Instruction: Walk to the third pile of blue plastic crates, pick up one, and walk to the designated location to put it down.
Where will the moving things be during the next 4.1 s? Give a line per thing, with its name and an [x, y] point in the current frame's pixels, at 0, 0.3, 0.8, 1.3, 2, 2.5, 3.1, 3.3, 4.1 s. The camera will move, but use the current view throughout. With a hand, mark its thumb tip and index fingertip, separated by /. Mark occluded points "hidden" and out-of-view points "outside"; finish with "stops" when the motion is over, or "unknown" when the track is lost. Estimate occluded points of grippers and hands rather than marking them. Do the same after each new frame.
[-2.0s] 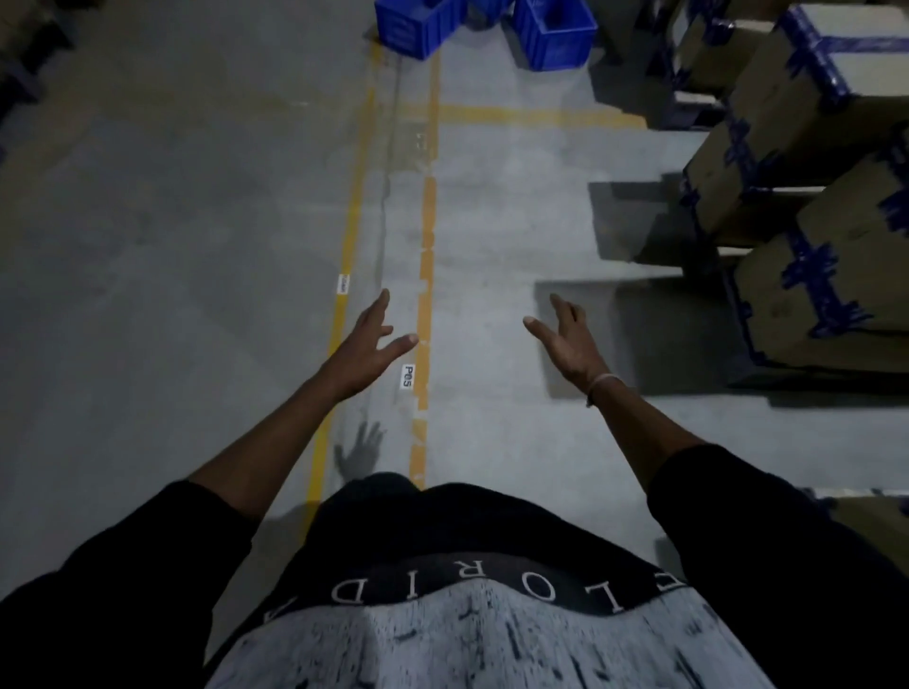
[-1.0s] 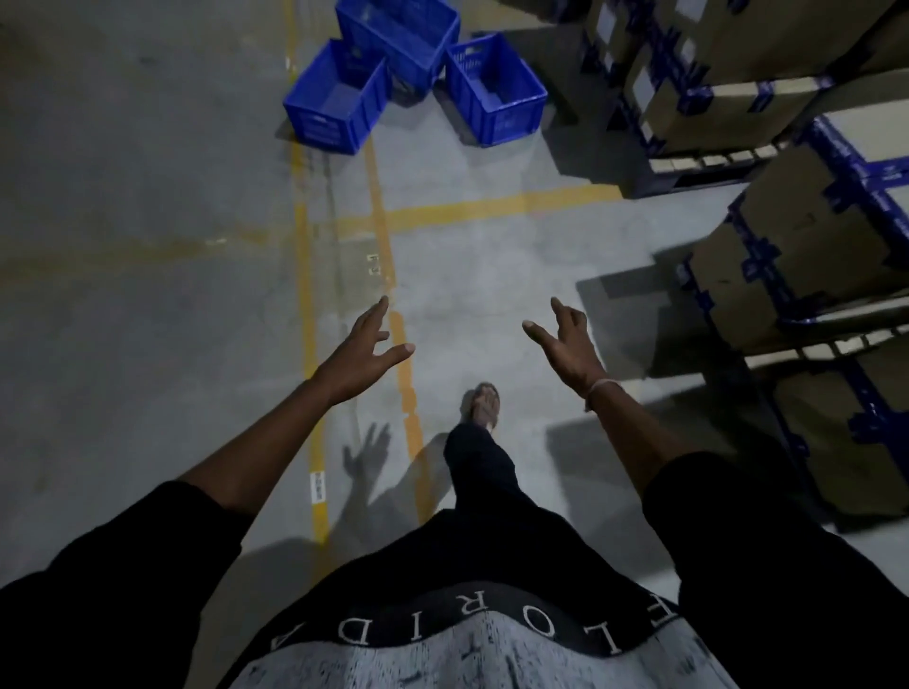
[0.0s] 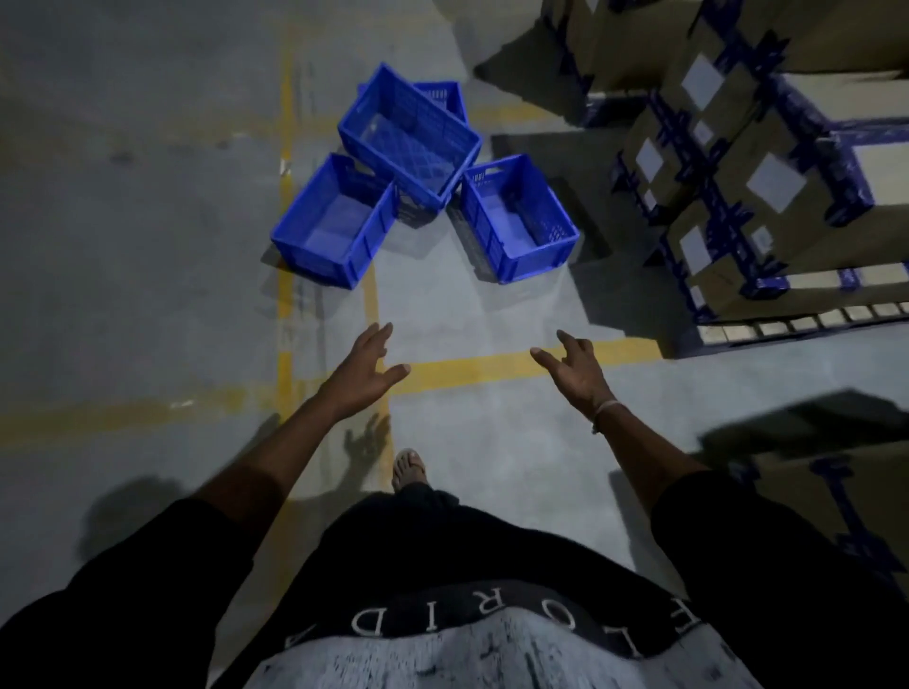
blue crate with perforated bottom: [409, 136] [409, 136] [409, 136] [409, 136] [415, 165] [419, 184] [427, 166] [429, 163] [464, 173]
left hand: [409, 368]/[392, 327] [402, 251]/[392, 215] [410, 118]/[394, 108] [392, 61]/[383, 48] [379, 99]/[376, 83] [370, 112]/[370, 95] [358, 67]/[365, 54] [358, 58]/[366, 46] [401, 34]/[417, 18]
right hand: [533, 351]/[558, 337] [506, 246]/[532, 244] [491, 117]/[511, 127] [458, 62]/[479, 70] [435, 128]/[454, 130] [452, 165]/[466, 155] [468, 132]/[476, 121] [476, 118]/[484, 107] [505, 127]/[524, 113]

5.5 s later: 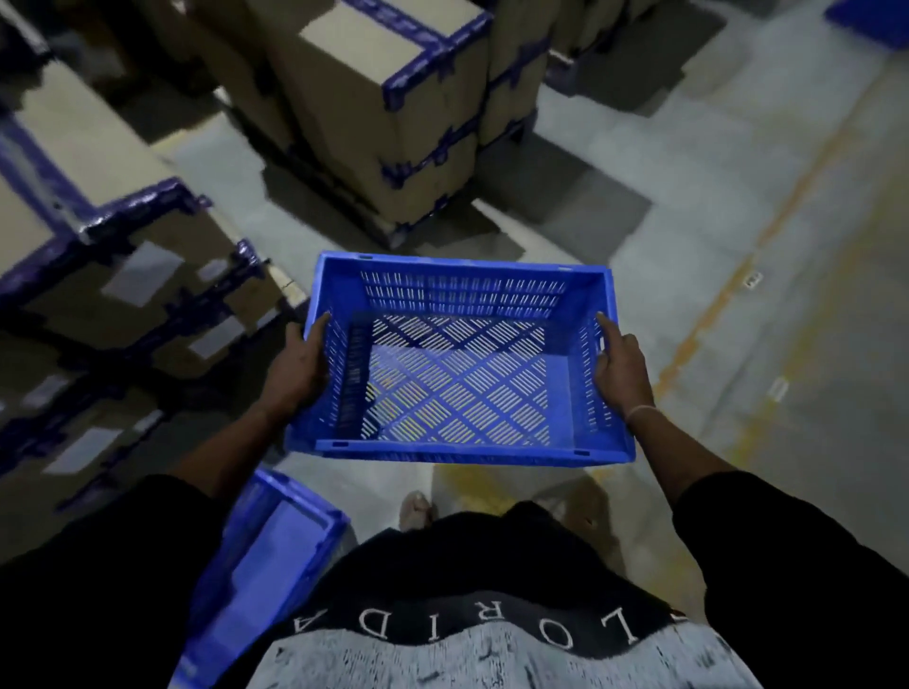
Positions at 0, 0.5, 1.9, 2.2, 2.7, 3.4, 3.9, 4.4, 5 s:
blue crate with perforated bottom: [462, 359] [552, 295] [778, 62] [829, 25] outside outside outside outside outside
left hand: [321, 371]/[324, 320] [434, 248]/[450, 220] [698, 15]/outside outside outside outside outside outside outside
right hand: [602, 352]/[602, 316] [684, 327]/[686, 307] [883, 106]/[889, 93] outside outside outside outside outside outside

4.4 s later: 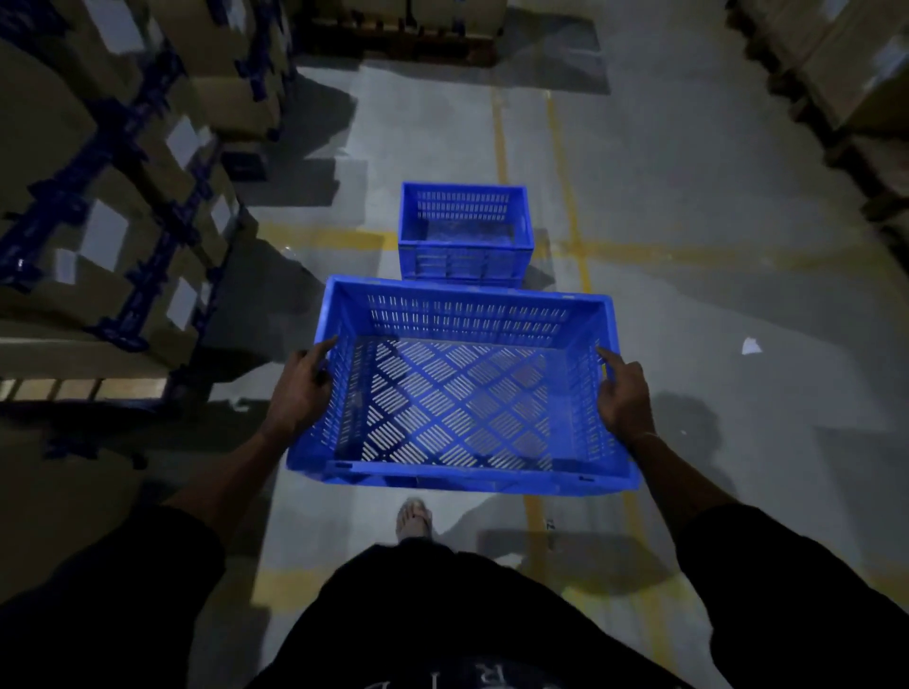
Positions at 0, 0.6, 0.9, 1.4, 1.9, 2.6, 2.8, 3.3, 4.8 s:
blue crate with perforated bottom: [466, 386] [483, 226] [485, 186] [472, 167] [470, 170] [472, 173] [470, 173] [471, 172] [473, 151]
left hand: [329, 378]/[337, 338] [384, 211]/[384, 183] [398, 180]/[401, 145] [408, 160]/[419, 127] [418, 157]/[406, 139] [415, 164]/[402, 148] [419, 159]/[403, 147] [413, 162]/[402, 147] [450, 144]/[432, 130]
right hand: [610, 384]/[604, 356] [587, 225]/[581, 206] [578, 186]/[577, 158] [541, 175]/[544, 151] [536, 177]/[540, 153] [534, 181]/[538, 149] [533, 183]/[538, 152] [534, 182]/[538, 151] [518, 157]/[537, 145]

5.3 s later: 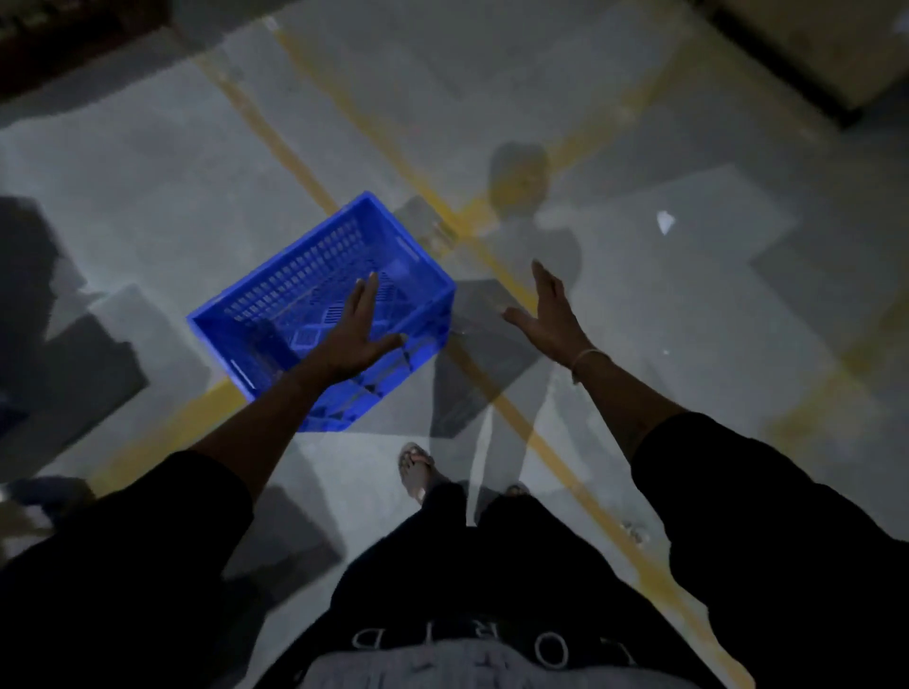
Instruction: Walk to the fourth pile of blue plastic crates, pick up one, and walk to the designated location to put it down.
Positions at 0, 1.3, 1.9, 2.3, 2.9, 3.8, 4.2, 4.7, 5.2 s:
left hand: [409, 333]/[375, 275] outside outside outside outside outside outside unknown
right hand: [501, 310]/[536, 262] outside outside outside outside outside unknown

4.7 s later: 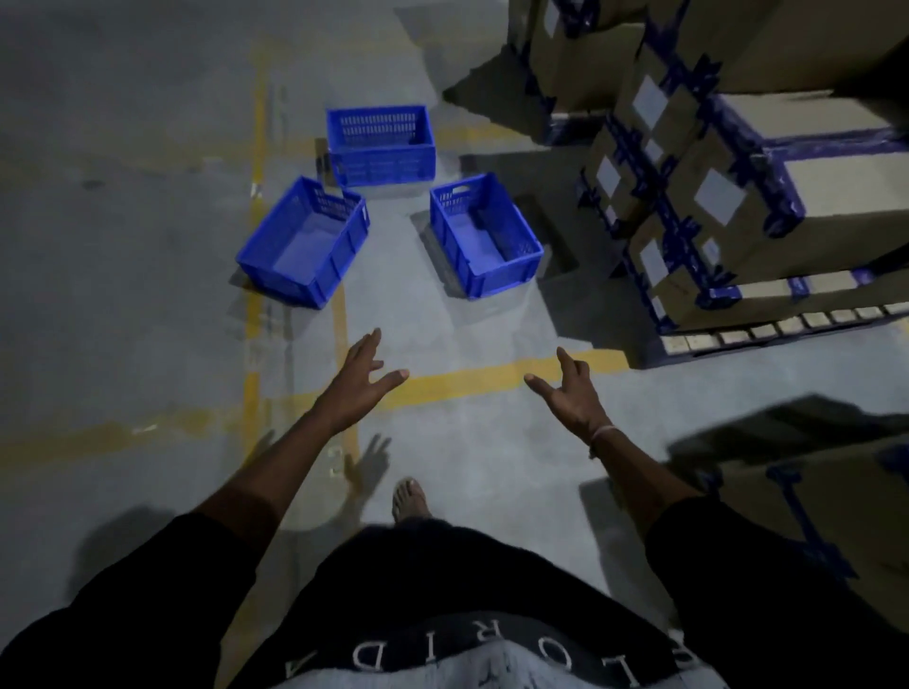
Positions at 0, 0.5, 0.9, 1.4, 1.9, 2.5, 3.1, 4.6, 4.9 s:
blue crate with solid bottom: [484, 234] [484, 234] [484, 234] [484, 234] [484, 234] [483, 238] [493, 193] [522, 236] [530, 311]
left hand: [406, 371]/[381, 329] [410, 203]/[396, 177] [441, 118]/[434, 98] [460, 80]/[468, 70] [459, 143]/[473, 135] [464, 191]/[475, 186] [474, 135]/[494, 129] [586, 134]/[618, 135] [628, 213]/[657, 225]
right hand: [527, 376]/[559, 353] [506, 230]/[538, 227] [521, 142]/[548, 148] [515, 116]/[544, 137] [497, 186]/[516, 200] [501, 257]/[518, 258] [512, 224]/[532, 221] [451, 291]/[478, 305] [432, 368]/[454, 392]

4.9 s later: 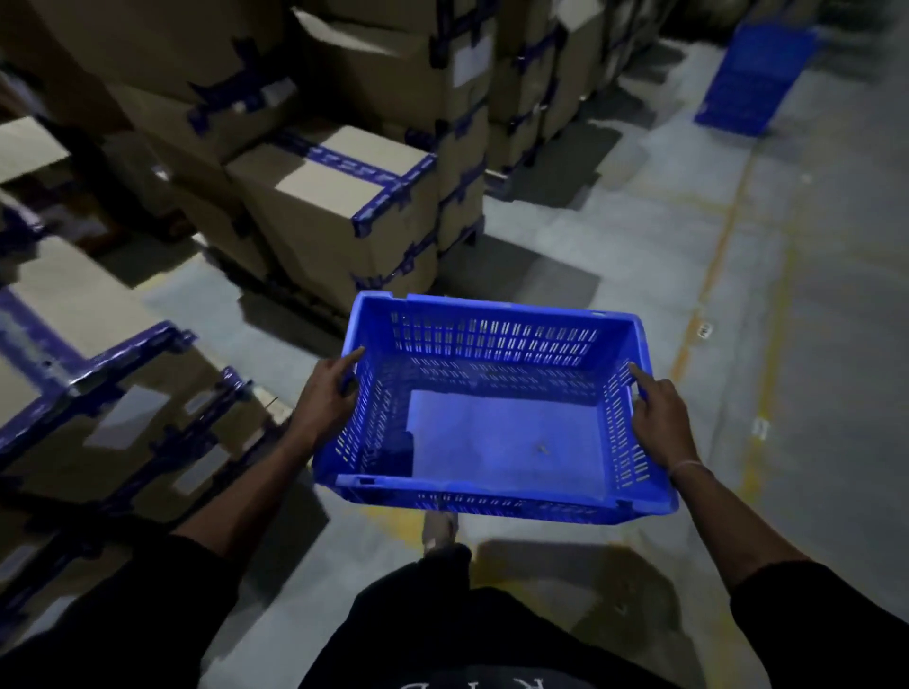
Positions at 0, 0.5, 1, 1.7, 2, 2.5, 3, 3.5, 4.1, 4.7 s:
blue crate with solid bottom: [496, 409] [565, 299] [664, 231] [724, 152] [738, 114] [775, 80] [791, 45] [785, 17] [798, 1] outside
left hand: [355, 386]/[361, 351] [462, 249]/[475, 227] [580, 182]/[591, 163] [661, 111]/[667, 99] [681, 76]/[689, 64] [722, 49]/[729, 40] [740, 21]/[744, 13] outside outside outside
right hand: [640, 398]/[636, 368] [695, 320]/[698, 298] [786, 249]/[788, 234] [827, 157]/[827, 149] [834, 120]/[834, 114] [863, 80]/[862, 73] [870, 37]/[870, 31] [851, 15]/[854, 6] outside outside

